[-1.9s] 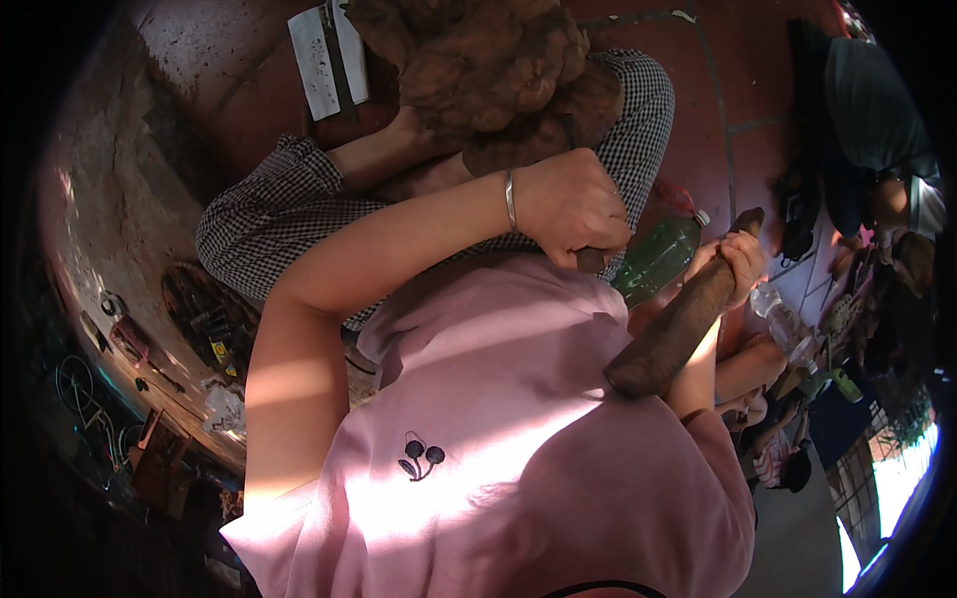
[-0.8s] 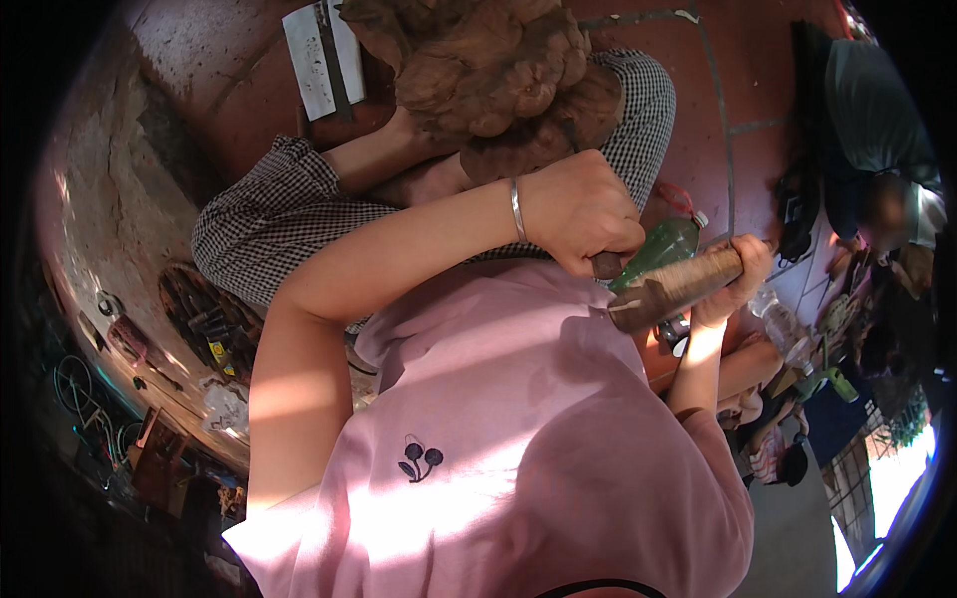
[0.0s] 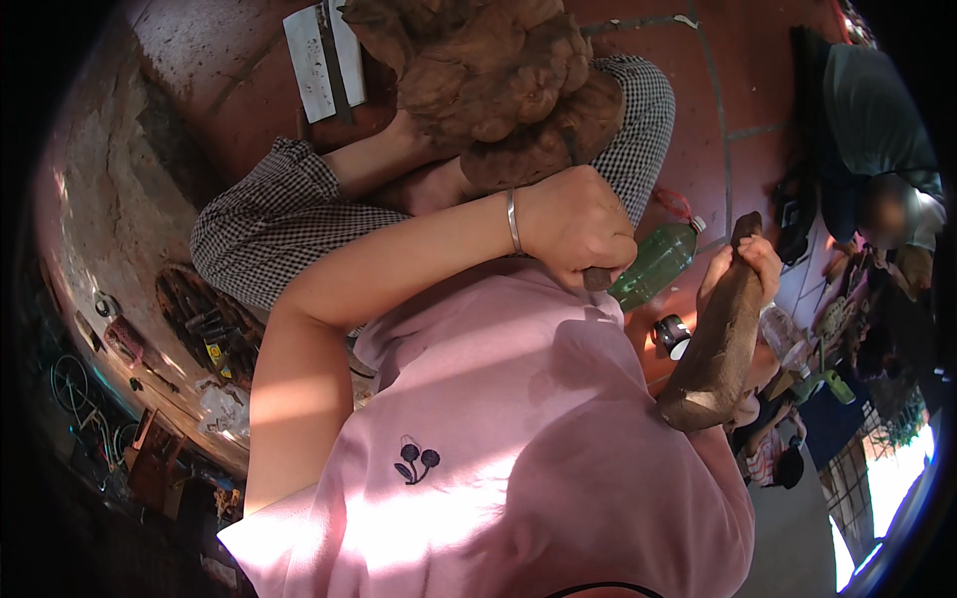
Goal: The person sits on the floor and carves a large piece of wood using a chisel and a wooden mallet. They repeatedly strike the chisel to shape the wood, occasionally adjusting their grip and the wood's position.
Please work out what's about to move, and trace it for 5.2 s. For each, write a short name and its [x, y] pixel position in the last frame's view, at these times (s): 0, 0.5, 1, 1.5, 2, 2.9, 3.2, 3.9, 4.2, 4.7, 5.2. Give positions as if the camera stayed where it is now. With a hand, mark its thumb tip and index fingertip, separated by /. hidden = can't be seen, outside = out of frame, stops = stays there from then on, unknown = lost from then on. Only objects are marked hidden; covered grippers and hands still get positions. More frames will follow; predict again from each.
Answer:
wood-handled chisel: [595, 275] [595, 274] [594, 266] [593, 263] [597, 267] [611, 243] [603, 238] [521, 162] [645, 200] [659, 138] [656, 136]
wooden mallet: [724, 332] [696, 295] [691, 272] [689, 271] [709, 281] [721, 316] [688, 251] [651, 190] [664, 164] [713, 225] [712, 226]
left hand: [601, 280]/[603, 260] [604, 273]/[602, 255] [604, 265]/[600, 247] [604, 263]/[600, 246] [602, 261]/[600, 245] [618, 239]/[615, 228] [609, 248]/[610, 224] [588, 171]/[576, 93] [684, 259]/[694, 231] [707, 185]/[695, 171] [703, 173]/[696, 160]
right hand: [730, 249]/[750, 255] [717, 237]/[735, 238] [725, 232]/[742, 230] [723, 234]/[742, 231] [736, 228]/[758, 227] [714, 229]/[745, 221] [703, 236]/[734, 215] [627, 201]/[629, 201] [642, 202]/[639, 196] [690, 230]/[700, 209] [675, 230]/[700, 211]

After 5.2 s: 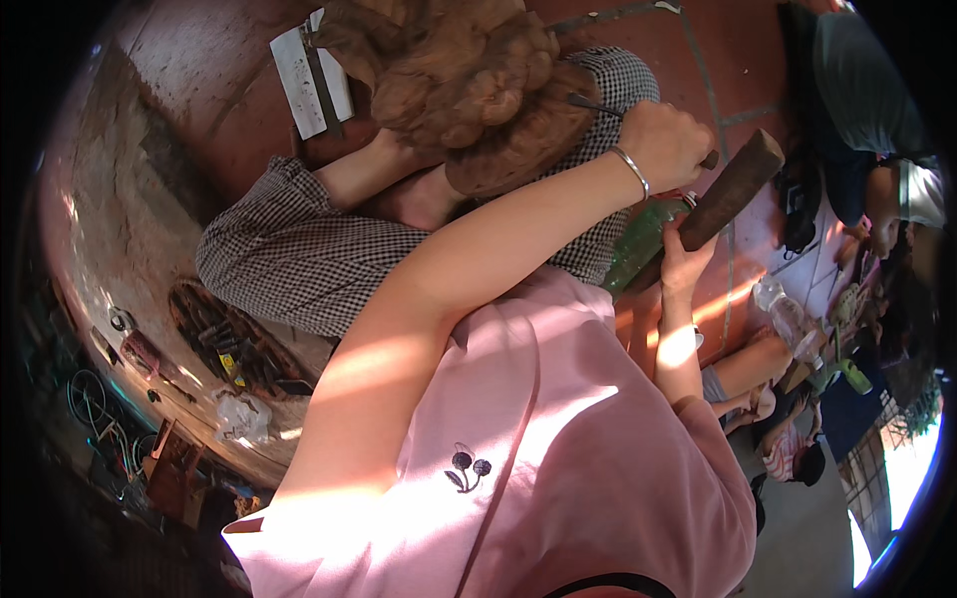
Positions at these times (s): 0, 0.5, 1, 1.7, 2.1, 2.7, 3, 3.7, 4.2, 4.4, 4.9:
wood-handled chisel: [640, 126] [637, 119] [638, 123] [639, 117] [633, 135] [635, 133] [635, 131] [634, 135] [624, 151] [628, 148] [622, 143]
wooden mallet: [709, 215] [716, 216] [726, 217] [716, 210] [708, 211] [724, 231] [703, 216] [720, 232] [706, 215] [716, 222] [710, 239]
left hand: [691, 160]/[684, 148] [691, 155]/[689, 143] [690, 161]/[690, 150] [691, 153]/[690, 140] [683, 177]/[676, 162] [687, 175]/[684, 162] [688, 179]/[681, 160] [680, 172]/[675, 163] [662, 205]/[661, 190] [674, 196]/[668, 181] [677, 183]/[667, 175]

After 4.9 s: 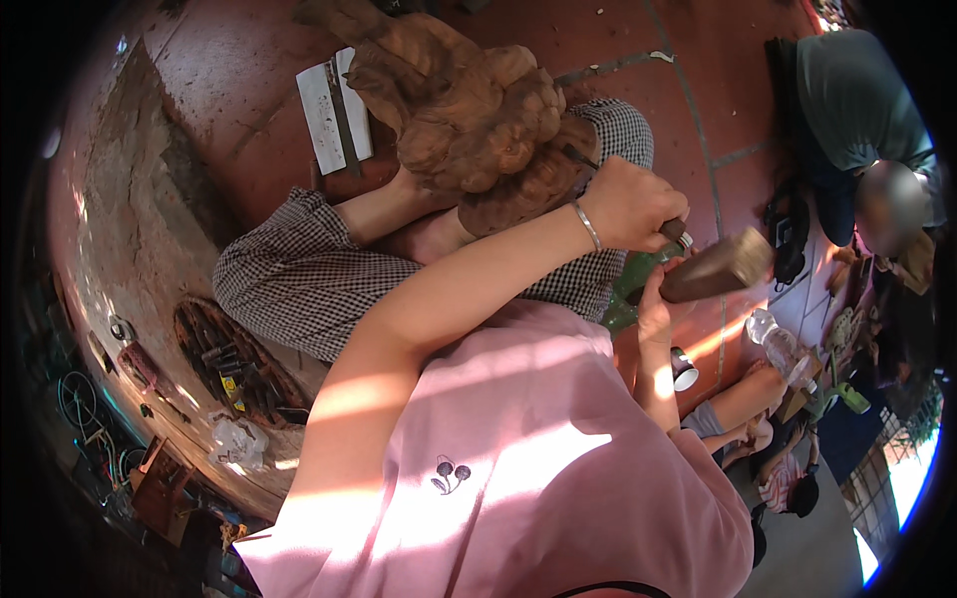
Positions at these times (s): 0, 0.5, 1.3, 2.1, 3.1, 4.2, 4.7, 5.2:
wood-handled chisel: [619, 190] [616, 182] [623, 200] [620, 192] [618, 203] [629, 166] [619, 133] [614, 147]
wooden mallet: [700, 275] [675, 251] [706, 290] [695, 270] [721, 272] [745, 260] [715, 202] [695, 228]
left hand: [668, 225]/[659, 218] [663, 216]/[651, 211] [655, 243]/[654, 235] [657, 228]/[656, 222] [665, 223]/[638, 223] [675, 172]/[651, 179] [672, 137]/[644, 146] [656, 184]/[640, 179]
right hand: [655, 264]/[683, 250] [650, 264]/[683, 249] [652, 268]/[680, 257] [653, 265]/[681, 249] [659, 266]/[688, 250] [688, 254]/[728, 234] [705, 236]/[736, 200] [677, 258]/[701, 223]

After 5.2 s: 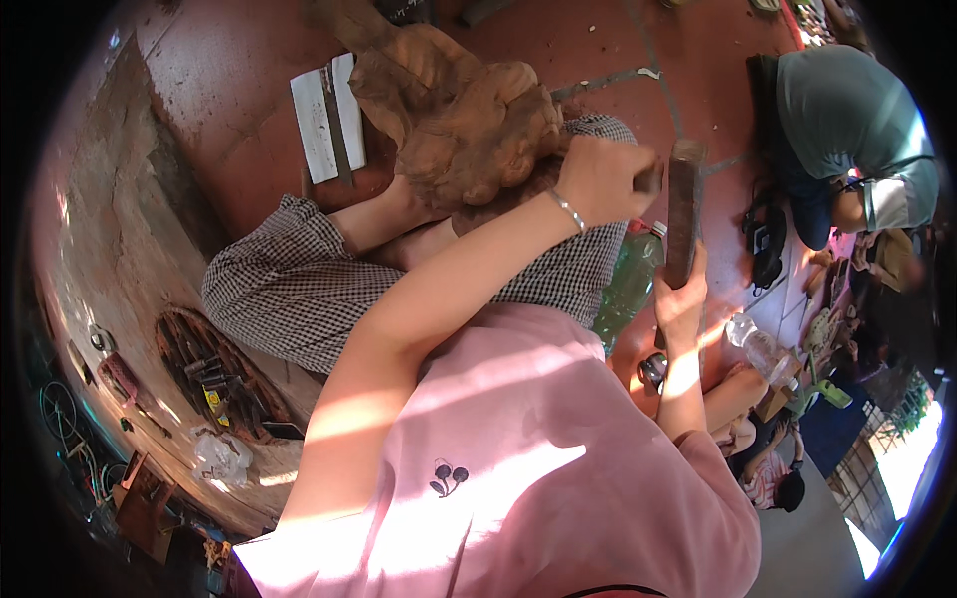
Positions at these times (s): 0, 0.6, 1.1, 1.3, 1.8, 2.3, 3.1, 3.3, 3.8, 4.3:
wood-handled chisel: [610, 163] [481, 230] [469, 230] [465, 230] [484, 223] [471, 235] [457, 248] [470, 243] [467, 240] hidden
wooden mallet: [680, 239] [597, 262] hidden hidden hidden hidden hidden hidden hidden hidden
left hand: [649, 198]/[635, 193] [532, 226]/[549, 189] [525, 223]/[541, 190] [518, 224]/[535, 190] [507, 224]/[526, 195] [492, 245]/[502, 212] [500, 248]/[513, 210] [505, 248]/[518, 212] [512, 248]/[518, 213] [485, 237]/[496, 206]
right hand: [664, 267]/[686, 234] [587, 269]/[607, 249] [662, 253]/[690, 250] [646, 257]/[663, 249] [661, 188]/[675, 178] [510, 117]/[522, 101] [530, 122]/[536, 107] [558, 127]/[552, 117] [618, 176]/[620, 185] [164, 431]/[160, 378]

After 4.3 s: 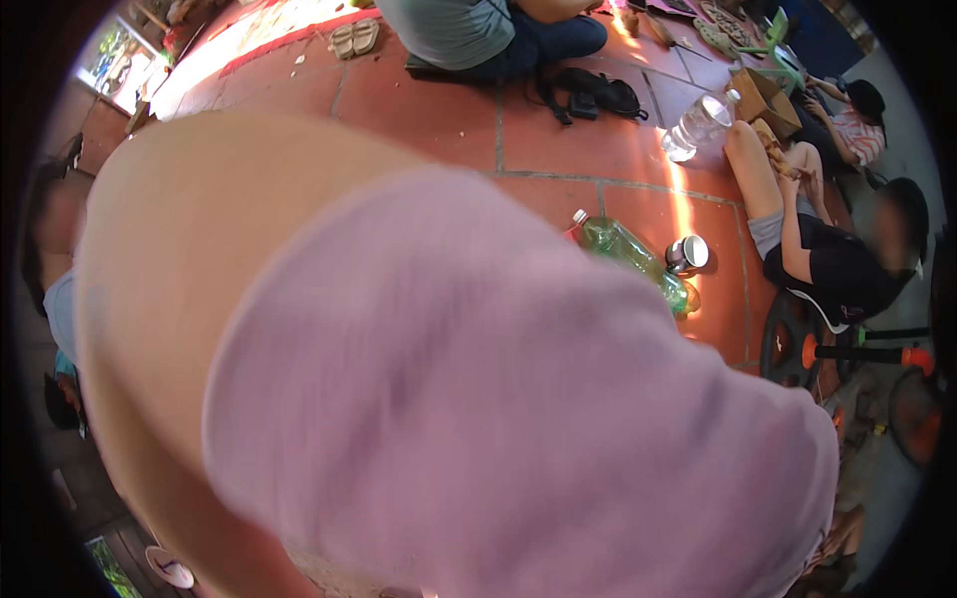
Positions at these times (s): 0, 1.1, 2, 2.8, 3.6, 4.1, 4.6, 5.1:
wood-handled chisel: hidden [440, 380] [437, 383] [475, 286] [475, 292] [473, 284] [468, 284] [456, 288]
wooden mallet: hidden hidden hidden [545, 235] [562, 218] [556, 228] [564, 218] [562, 220]
left hand: [449, 382]/[432, 363] [460, 350]/[431, 327] [464, 346]/[433, 322] [497, 272]/[482, 271] [509, 265]/[494, 272] [515, 261]/[491, 262] [506, 258]/[484, 259] [484, 259]/[472, 263]
right hand: [279, 534]/[269, 515] [521, 250]/[530, 254] [557, 290]/[560, 273] [545, 270]/[542, 242] [548, 255]/[545, 238] [548, 268]/[545, 247] stops

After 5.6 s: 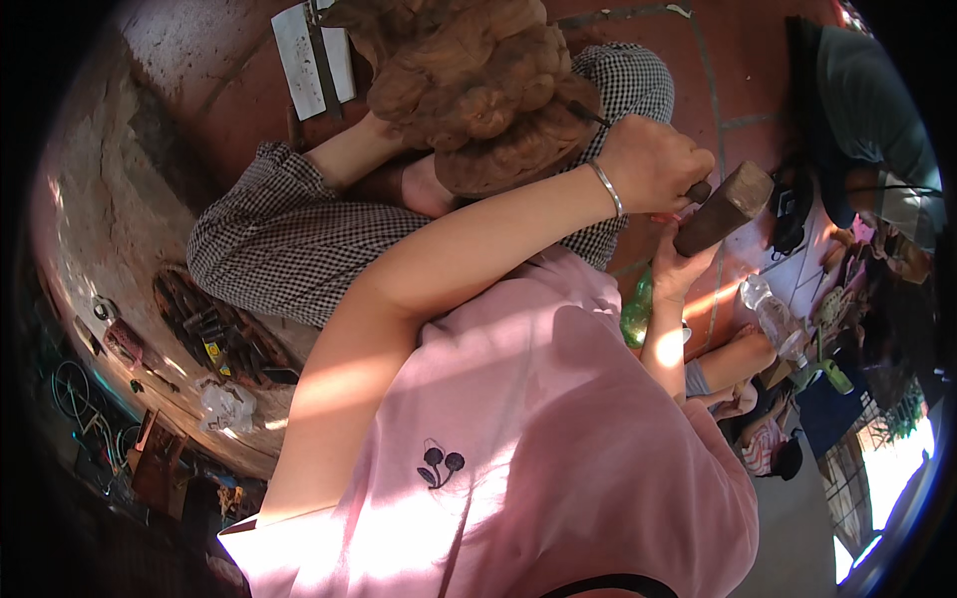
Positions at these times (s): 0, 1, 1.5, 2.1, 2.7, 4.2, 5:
wood-handled chisel: [637, 147] [627, 157] [636, 152] [613, 143] [610, 189] [648, 172] [631, 141]
wooden mallet: [712, 220] [719, 231] [731, 261] [653, 204] [643, 181] [663, 136] [744, 261]
left hand: [689, 190]/[685, 175] [671, 194]/[673, 188] [682, 196]/[678, 183] [670, 176]/[658, 165] [642, 196]/[617, 197] [696, 233]/[690, 215] [697, 165]/[665, 167]
right hand: [675, 219]/[691, 214] [669, 219]/[689, 211] [680, 224]/[705, 215] [658, 227]/[686, 206] [622, 204]/[645, 185] [663, 188]/[654, 179] [686, 224]/[711, 212]

